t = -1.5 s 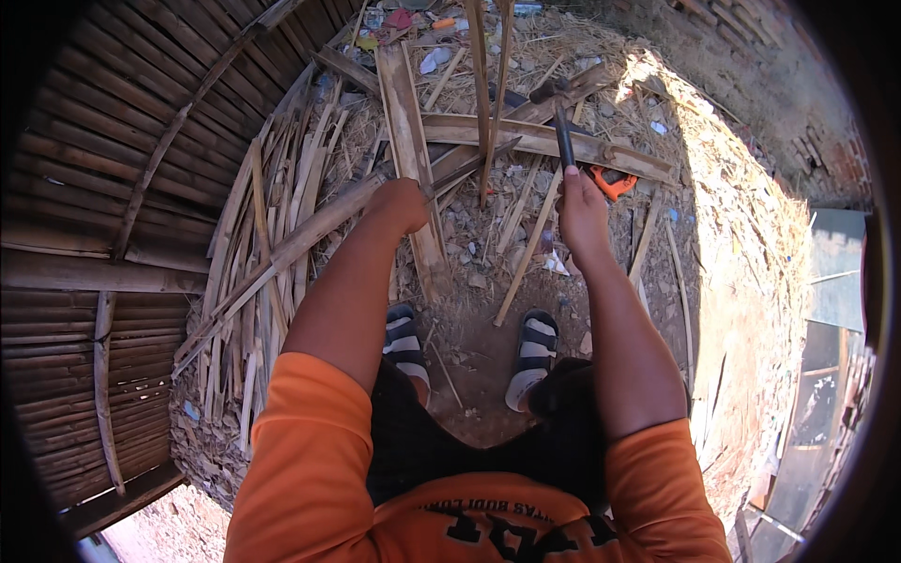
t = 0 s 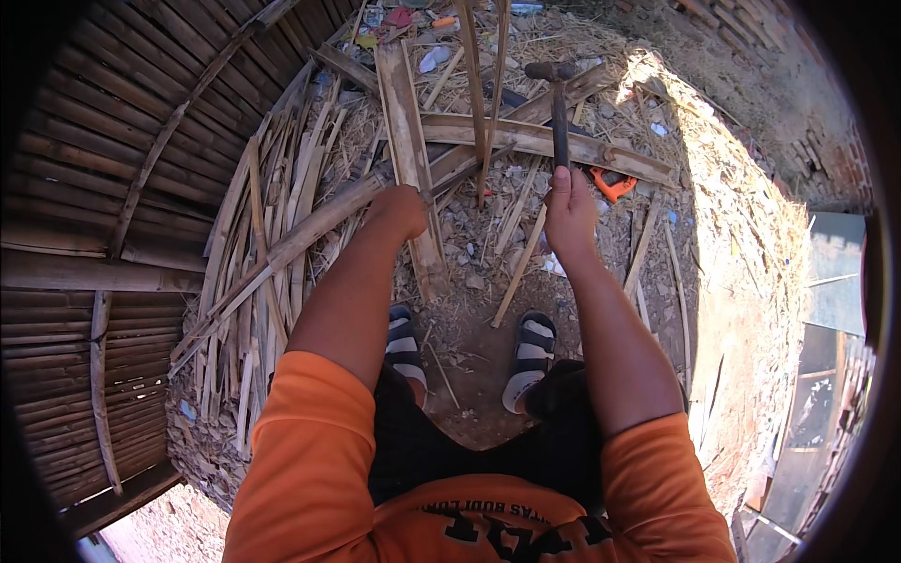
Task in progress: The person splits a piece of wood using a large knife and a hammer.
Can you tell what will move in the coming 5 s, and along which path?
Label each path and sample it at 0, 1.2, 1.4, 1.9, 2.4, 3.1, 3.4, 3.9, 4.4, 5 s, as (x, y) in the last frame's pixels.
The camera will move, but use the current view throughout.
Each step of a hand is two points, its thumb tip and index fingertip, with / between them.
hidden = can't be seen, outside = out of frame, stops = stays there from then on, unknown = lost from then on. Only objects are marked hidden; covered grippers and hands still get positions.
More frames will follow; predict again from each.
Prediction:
large knife with wooden handle: (448, 191) (443, 193) (451, 188) (453, 194) (456, 195) (451, 176) (446, 171) (453, 170) (460, 185) (444, 176)
hammer with black handle: (559, 120) (547, 128) (525, 171) (520, 185) (522, 196) (561, 137) (553, 143) (556, 147) (544, 153) (519, 187)
long bamboo strip: (474, 77) (464, 81) (472, 77) (481, 81) (539, 102) (470, 84) (455, 76) (461, 80) (527, 83) (446, 76)
thin bamboo strip: (498, 82) (486, 85) (499, 81) (517, 80) (590, 109) (491, 88) (477, 81) (480, 85) (564, 88) (462, 77)
left hand: (410, 219)/(409, 213) (410, 223)/(406, 213) (411, 224)/(408, 215) (416, 225)/(412, 216) (421, 228)/(420, 221) (418, 211)/(402, 200) (418, 210)/(397, 202) (436, 208)/(410, 206) (440, 220)/(419, 210) (398, 215)/(393, 206)
right hand: (550, 177)/(547, 198) (555, 171)/(549, 193) (545, 200)/(545, 222) (535, 210)/(541, 228) (534, 215)/(535, 233) (567, 172)/(560, 196) (557, 178)/(547, 204) (558, 181)/(547, 205) (553, 179)/(546, 203) (535, 208)/(538, 226)

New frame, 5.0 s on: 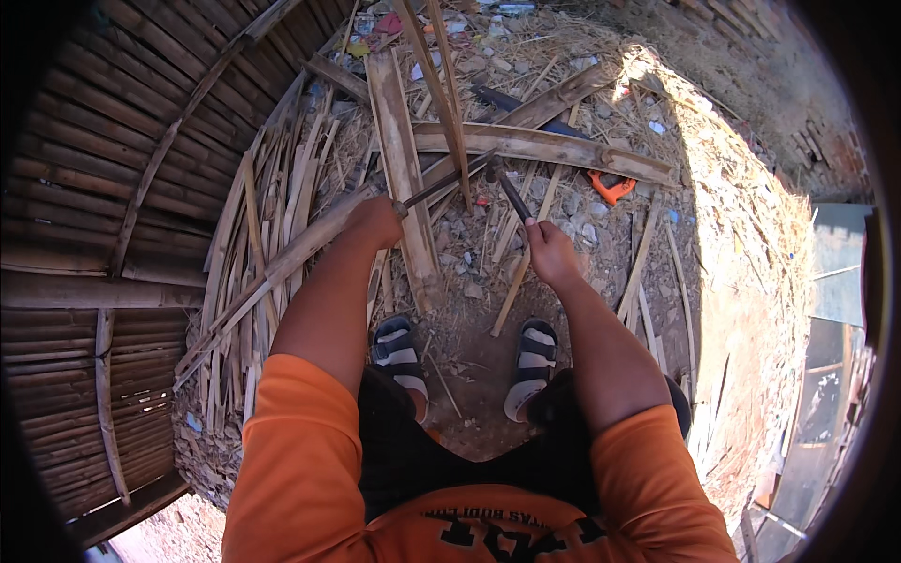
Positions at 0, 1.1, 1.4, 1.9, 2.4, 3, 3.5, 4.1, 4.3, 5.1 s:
large knife with wooden handle: (436, 186) (445, 198) (443, 199) (448, 203) (447, 203) (447, 207) (447, 208) (451, 210) stops
hammer with black handle: (512, 194) (554, 142) (534, 167) (551, 146) (542, 155) (514, 201) (515, 190) (542, 149) (514, 205) (518, 191)
long bamboo strip: (434, 84) (463, 93) (450, 92) (478, 94) (469, 96) (435, 95) (453, 98) (474, 103) (470, 99) (481, 105)
thin bamboo strip: (450, 84) (486, 97) (472, 96) (506, 97) (495, 100) (457, 98) (482, 100) (499, 106) (492, 101) (506, 109)
left hand: (391, 228)/(387, 218) (400, 235)/(397, 226) (400, 236)/(398, 227) (409, 235)/(404, 228) (407, 236)/(401, 230) (402, 241)/(399, 234) (405, 242)/(403, 234) (412, 244)/(408, 237) (412, 243)/(408, 237) (413, 250)/(409, 245)
right hand: (529, 216)/(534, 233) (545, 195)/(543, 214) (543, 201)/(538, 222) (549, 195)/(543, 215) (534, 207)/(533, 228) (528, 222)/(530, 241) (530, 216)/(533, 233) (541, 195)/(536, 213) (528, 225)/(535, 240) (523, 222)/(524, 241)

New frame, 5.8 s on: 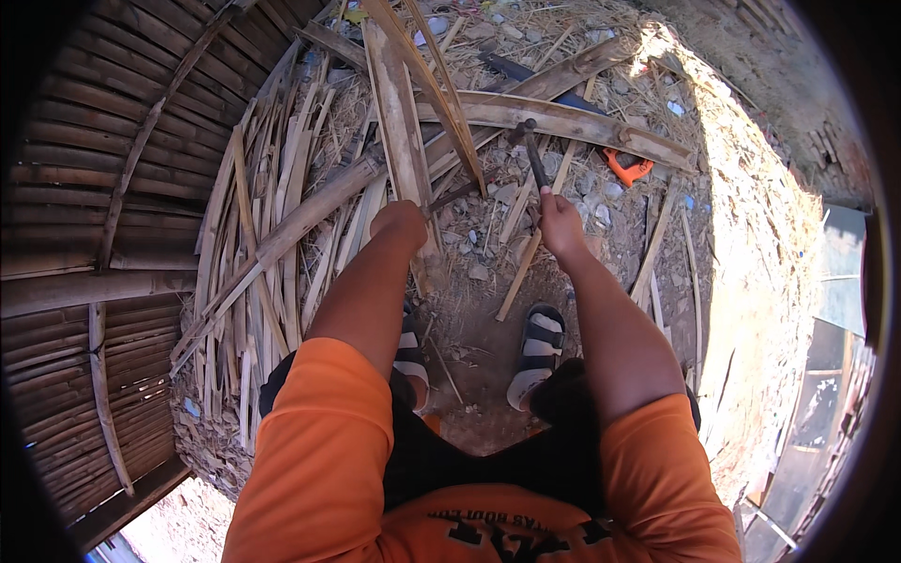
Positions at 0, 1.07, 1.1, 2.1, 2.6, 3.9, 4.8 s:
large knife with wooden handle: (453, 196) (459, 196) (460, 195) (482, 181) (464, 49) (663, 149) (223, 185)
hammer with black handle: (535, 158) (520, 178) (519, 174) (637, 80) (781, 171) (779, 162) (787, 209)
long bamboo strip: (421, 73) (420, 60) (380, 57) (390, 180) (330, 67) (637, 139) (744, 267)
thin bamboo strip: (442, 68) (386, 70) (360, 66) (357, 148) hidden hidden (386, 355)
left hand: (412, 232)/(406, 228) (417, 232)/(410, 229) (417, 232)/(410, 230) (458, 233)/(450, 225) (448, 247)/(420, 234) (567, 364)/(527, 386) (294, 323)/(286, 317)
right hand: (541, 190)/(536, 214) (529, 200)/(523, 229) (529, 197)/(522, 226) (643, 109)/(623, 141) (738, 198)/(713, 227) (685, 243)/(701, 227) (745, 257)/(760, 266)

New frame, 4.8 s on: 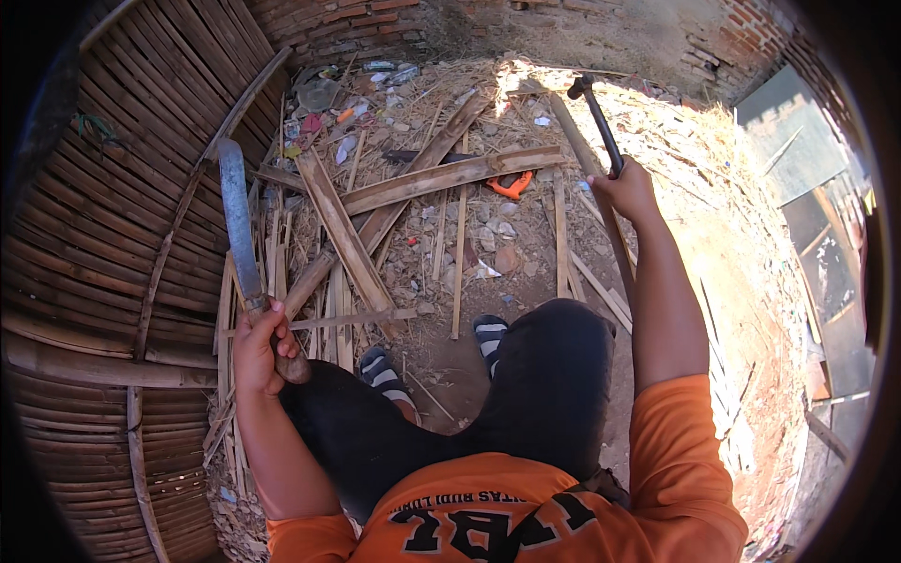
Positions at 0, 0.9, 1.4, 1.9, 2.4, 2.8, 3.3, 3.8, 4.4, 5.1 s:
large knife with wooden handle: (241, 239) (160, 288) (157, 303) (144, 314) (160, 280) (181, 259) (180, 258) (190, 261) (218, 239) (196, 183)
hammer with black handle: (601, 125) (362, 336) (348, 350) (332, 328) (509, 173) (555, 175) (361, 212) (360, 212) (377, 206) (374, 208)
thin bamboo strip: (331, 321) (320, 353) (312, 364) (308, 351) (444, 206) (518, 239) stops
wide bamboo plank: (342, 236) (342, 236) (342, 236) (342, 236) (342, 236) (342, 236) (342, 236) (348, 233) (329, 229) (273, 197)
left hand: (277, 301)/(275, 307) (192, 289)/(196, 300) (180, 308)/(187, 316) (173, 310)/(182, 322) (199, 276)/(205, 284) (222, 264)/(224, 273) (216, 270)/(221, 281) (215, 274)/(222, 277) (250, 262)/(251, 272) (236, 221)/(229, 224)
right hand: (590, 182)/(612, 181) (394, 361)/(398, 348) (379, 361)/(378, 356) (368, 343)/(368, 335) (536, 219)/(540, 207) (562, 225)/(572, 216) (370, 249)/(381, 240) (365, 246)/(375, 236) (364, 247)/(371, 241) (356, 245)/(359, 234)

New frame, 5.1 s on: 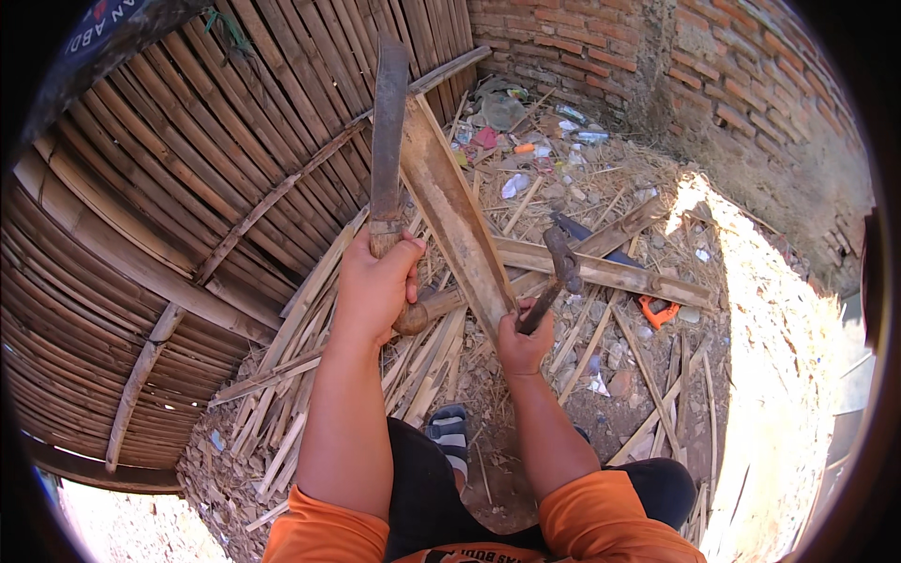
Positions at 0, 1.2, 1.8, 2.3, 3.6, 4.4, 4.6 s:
large knife with wooden handle: (386, 162) (425, 152) (494, 205) (534, 264) (504, 277) stops
hammer with black handle: (550, 289) (552, 298) (659, 263) (639, 256) (590, 266) (574, 267) (574, 267)
wide bamboo plank: (453, 218) (477, 227) (546, 301) (576, 360) (544, 366) (539, 354) (537, 351)
left hand: (420, 243)/(407, 239) (418, 248)/(413, 238) (437, 345)/(431, 326) (442, 414)/(442, 384) (400, 412)/(396, 390) (380, 399)/(387, 364) (377, 398)/(382, 368)
right hand: (512, 315)/(523, 307) (518, 320)/(529, 313) (591, 293)/(602, 275) (576, 345)/(599, 341) (550, 373)/(559, 329) (536, 366)/(540, 313) (537, 363)/(534, 305)

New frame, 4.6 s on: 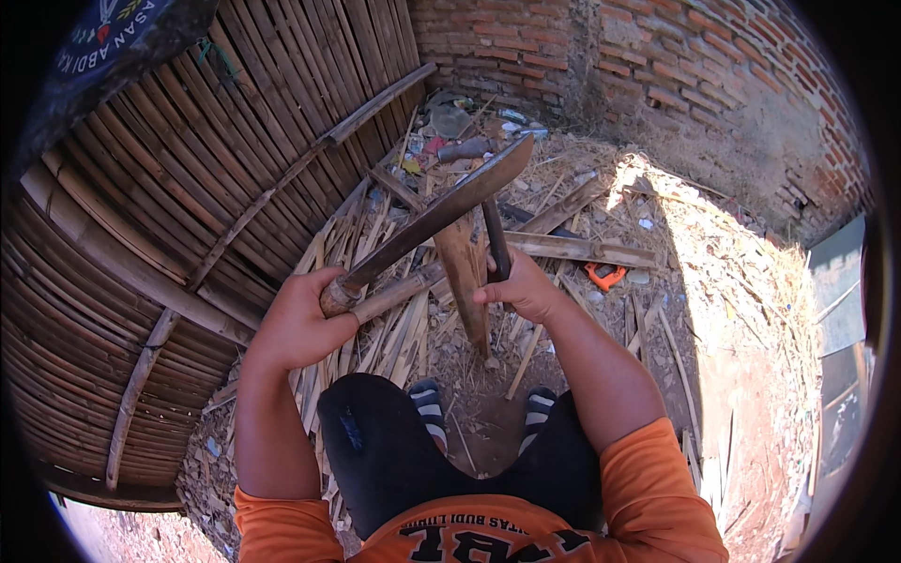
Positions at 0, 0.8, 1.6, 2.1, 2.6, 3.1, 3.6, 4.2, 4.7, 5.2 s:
large knife with wooden handle: (425, 225) (445, 224) (401, 220) (417, 226) (416, 231) (414, 232) (414, 239) (422, 255) (431, 258) (436, 254)
hammer with black handle: (493, 222) (605, 185) (574, 171) (575, 137) (556, 163) (600, 114) (560, 185) (567, 207) (603, 166) (622, 177)
wide bamboo plank: (465, 279) (472, 282) (446, 297) (455, 292) (452, 293) (451, 294) (452, 294) (453, 305) (460, 302) (464, 302)
left hand: (347, 320)/(350, 301) (362, 318)/(355, 278) (326, 316)/(322, 282) (340, 319)/(335, 289) (344, 323)/(339, 290) (344, 326)/(339, 291) (346, 327)/(337, 293) (365, 334)/(339, 303) (349, 343)/(337, 317) (355, 341)/(344, 315)
right hand: (473, 299)/(468, 259) (591, 233)/(588, 248) (628, 241)/(632, 238) (626, 216)/(626, 214) (615, 228)/(633, 234) (635, 210)/(642, 217) (603, 245)/(622, 252) (621, 266)/(633, 272) (641, 252)/(649, 255) (648, 274)/(649, 283)

